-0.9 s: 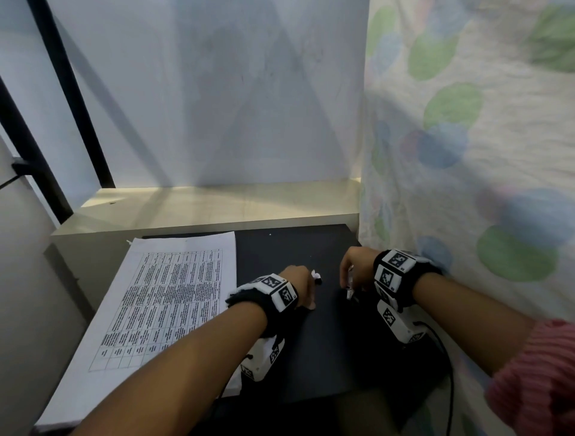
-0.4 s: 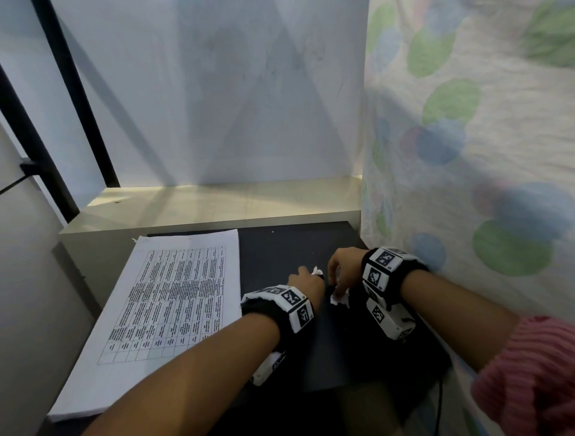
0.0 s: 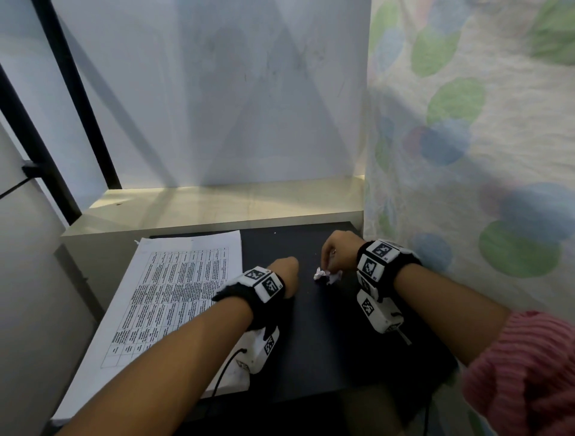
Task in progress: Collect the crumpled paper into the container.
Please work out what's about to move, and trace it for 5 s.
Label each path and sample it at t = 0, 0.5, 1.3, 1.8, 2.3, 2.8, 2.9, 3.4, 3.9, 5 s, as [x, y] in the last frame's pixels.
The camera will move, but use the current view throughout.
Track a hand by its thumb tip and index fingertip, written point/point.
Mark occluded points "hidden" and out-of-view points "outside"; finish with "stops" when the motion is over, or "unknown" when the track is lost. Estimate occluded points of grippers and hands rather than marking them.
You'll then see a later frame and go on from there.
crumpled white paper wad: [334, 279] [314, 282] [307, 286] [281, 238] [281, 235] [279, 239] [278, 240] [292, 236] [144, 361] hidden
small white paper scrap: hidden hidden hidden [125, 266] [173, 264] [186, 256] [184, 255] [144, 252] [55, 390] hidden
left hand: [292, 277]/[288, 272] [290, 286]/[288, 278] [270, 267]/[268, 268] [138, 268]/[138, 276] [187, 265]/[185, 273] [199, 256]/[198, 262] [196, 256]/[195, 263] [160, 253]/[159, 261] [76, 389]/[70, 405] outside
right hand: [330, 270]/[323, 268] [316, 288]/[311, 280] [305, 289]/[302, 285] [281, 237]/[275, 233] [284, 235]/[278, 232] [279, 229]/[279, 232] [282, 232]/[280, 234] [288, 235]/[288, 234] [138, 365]/[134, 371] outside

